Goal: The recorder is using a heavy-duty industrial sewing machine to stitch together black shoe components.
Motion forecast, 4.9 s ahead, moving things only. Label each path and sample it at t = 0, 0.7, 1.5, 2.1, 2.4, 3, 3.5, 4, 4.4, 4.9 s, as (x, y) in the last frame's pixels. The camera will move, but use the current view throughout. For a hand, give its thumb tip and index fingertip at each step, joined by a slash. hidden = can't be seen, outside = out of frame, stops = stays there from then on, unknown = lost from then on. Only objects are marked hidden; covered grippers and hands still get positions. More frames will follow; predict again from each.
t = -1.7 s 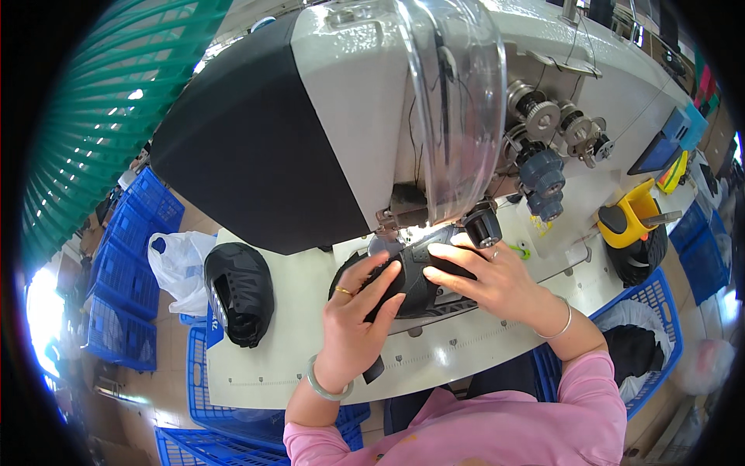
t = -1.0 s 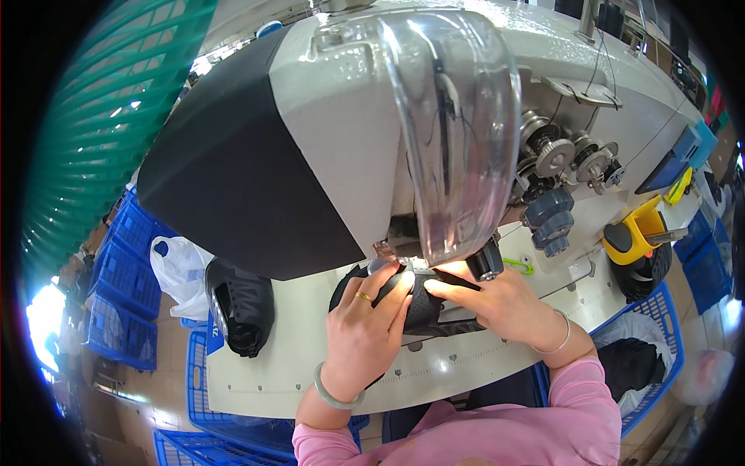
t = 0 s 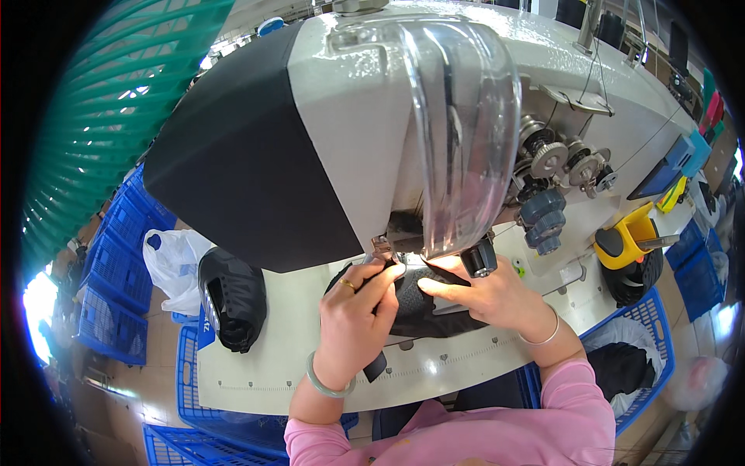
black shoe upper: (424, 305) (425, 295) (441, 278) (445, 279) (445, 275) (436, 286) (442, 280) (440, 287) (442, 295) (438, 277)
curved black strip: (372, 332) (373, 326) (372, 335) (382, 338) (382, 336) (390, 322) (418, 317) (426, 314) (416, 269) (435, 310)
left hand: (387, 288)/(397, 268) (390, 298)/(403, 276) (387, 291)/(395, 274) (389, 292)/(397, 273) (390, 290)/(397, 270) (363, 305)/(390, 277) (372, 304)/(399, 279) (379, 302)/(401, 275) (379, 287)/(388, 267) (386, 300)/(401, 282)
right hand: (461, 292)/(424, 285) (458, 286)/(428, 279) (419, 307)/(419, 273) (423, 305)/(420, 271) (422, 301)/(418, 267) (432, 286)/(429, 263) (438, 275)/(438, 255) (439, 301)/(418, 271) (445, 290)/(423, 284) (436, 303)/(428, 293)

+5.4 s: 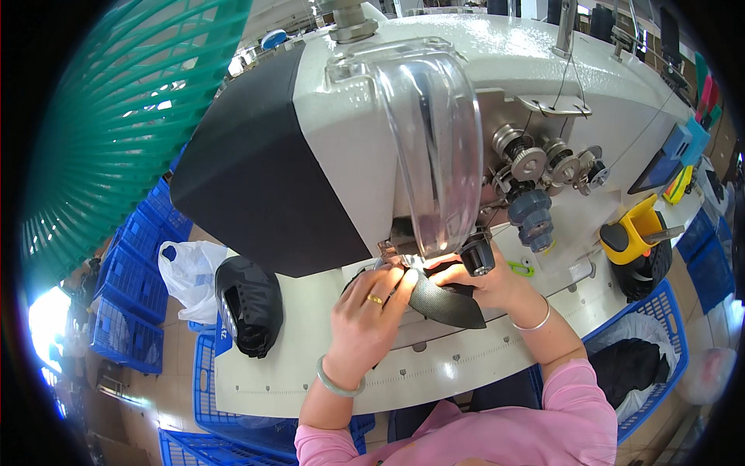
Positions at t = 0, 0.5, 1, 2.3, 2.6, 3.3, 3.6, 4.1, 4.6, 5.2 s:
curved black strip: (440, 302) (442, 293) (440, 295) (431, 295) (424, 293) (434, 298) (426, 294) (427, 300) (432, 296) (426, 292)
left hand: (397, 295)/(411, 276) (402, 296)/(408, 277) (397, 300)/(409, 276) (397, 301)/(409, 277) (397, 282)/(396, 273) (402, 308)/(416, 282) (398, 296)/(406, 277) (400, 304)/(409, 284) (399, 305)/(412, 280) (397, 283)/(399, 270)
right hand: (442, 292)/(434, 281) (445, 287)/(433, 273) (445, 291)/(429, 276) (442, 302)/(423, 282) (433, 310)/(419, 285) (442, 312)/(429, 292) (426, 312)/(422, 290) (432, 316)/(426, 293) (441, 310)/(432, 292) (420, 307)/(417, 284)

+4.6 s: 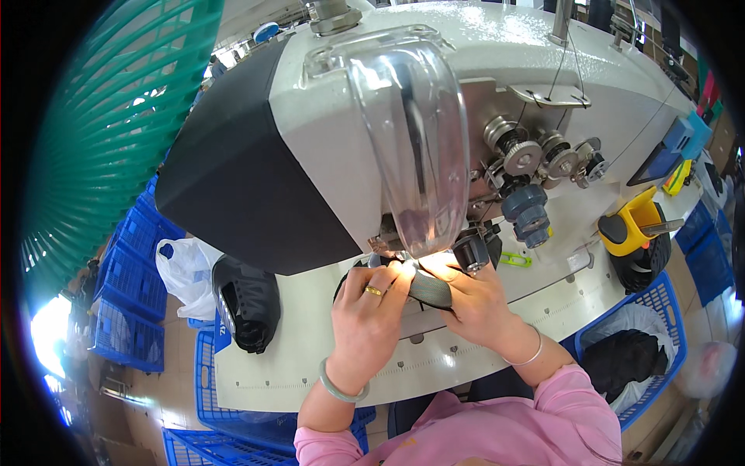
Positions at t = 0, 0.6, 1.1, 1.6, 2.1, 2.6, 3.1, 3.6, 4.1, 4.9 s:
curved black strip: (428, 289) (422, 285) (427, 293) (426, 288) (421, 287) (419, 284) (419, 286) (420, 285) (415, 283) (410, 269)
left hand: (396, 298)/(408, 273) (392, 276)/(394, 263) (395, 296)/(405, 273) (391, 291)/(405, 271) (391, 292)/(402, 271) (391, 274)/(399, 261) (393, 288)/(403, 275) (392, 287)/(407, 273) (393, 291)/(400, 274) (392, 289)/(395, 271)
right hand: (438, 303)/(428, 284) (416, 300)/(413, 276) (437, 311)/(425, 289) (440, 304)/(430, 287) (428, 305)/(422, 282) (421, 297)/(414, 274) (438, 299)/(425, 285) (441, 299)/(430, 281) (445, 298)/(428, 279) (444, 284)/(435, 261)

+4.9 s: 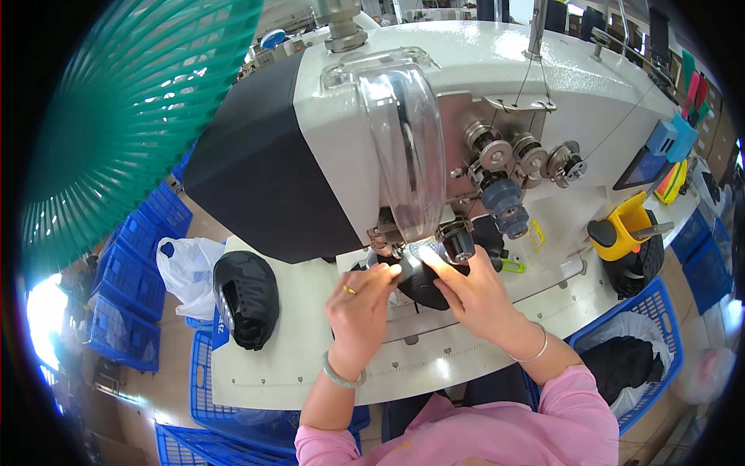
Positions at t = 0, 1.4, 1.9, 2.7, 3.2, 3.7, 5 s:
black shoe upper: (431, 287) (440, 285) (437, 280) (437, 283) (417, 265) (392, 261) (239, 230)
left hand: (389, 289)/(392, 271) (394, 284)/(396, 273) (390, 274)/(391, 263) (395, 274)/(396, 265) (364, 246)/(364, 241) (371, 247)/(372, 247) (246, 213)/(233, 202)
right hand: (440, 285)/(430, 262) (429, 284)/(422, 249) (425, 276)/(421, 245) (417, 249)/(423, 239) (430, 242)/(430, 233) (440, 278)/(425, 254) (443, 255)/(433, 244)

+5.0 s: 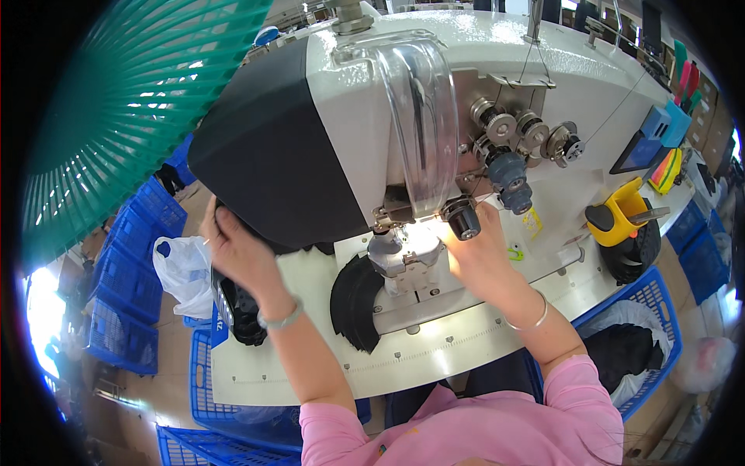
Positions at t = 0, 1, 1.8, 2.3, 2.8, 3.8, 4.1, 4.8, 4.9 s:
black shoe upper: (239, 221) (414, 345) (245, 308) (242, 293) (248, 292) stops
black shoe upper: hidden hidden hidden (633, 240) (629, 251) (427, 304) (414, 278) (422, 280) (423, 278)
curved black strip: hidden hidden hidden hidden hidden (344, 271) (364, 323) (369, 320) (369, 318)
left hand: (245, 204)/(232, 194) (404, 302)/(409, 302) (219, 275)/(209, 285) (204, 261)/(198, 253) (283, 268)/(278, 248) (355, 277)/(339, 246) (381, 293)/(377, 255) (399, 287)/(403, 264) (400, 285)/(404, 263)
right hand: (445, 243)/(434, 232) (426, 279)/(414, 299) (443, 338)/(424, 328) (592, 277)/(601, 265) (638, 255)/(645, 247) (470, 305)/(446, 301) (460, 285)/(439, 273) (473, 285)/(441, 275) (478, 280)/(444, 273)

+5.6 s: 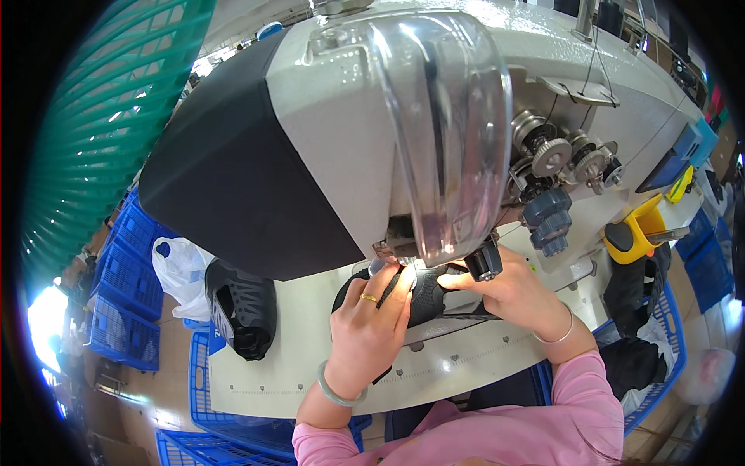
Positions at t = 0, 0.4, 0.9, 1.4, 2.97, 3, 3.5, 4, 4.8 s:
black shoe upper: (428, 297) (428, 297) (428, 295) (431, 288) (449, 284) (449, 284) (445, 287) (439, 279) (452, 297)
curved black strip: (372, 332) (374, 332) (374, 335) (381, 331) (398, 336) (399, 336) (416, 325) (434, 319) (423, 276)
left hand: (402, 299)/(407, 276) (397, 296)/(407, 274) (392, 300)/(402, 282) (397, 294)/(404, 274) (399, 295)/(403, 271) (397, 296)/(403, 270) (381, 311)/(404, 284) (385, 308)/(407, 279) (390, 284)/(395, 271)
right hand: (482, 291)/(447, 281) (484, 290)/(445, 282) (483, 286)/(441, 279) (477, 272)/(450, 269) (432, 296)/(429, 259) (432, 295)/(432, 261) (441, 284)/(444, 260) (444, 303)/(440, 256) (452, 293)/(436, 286)

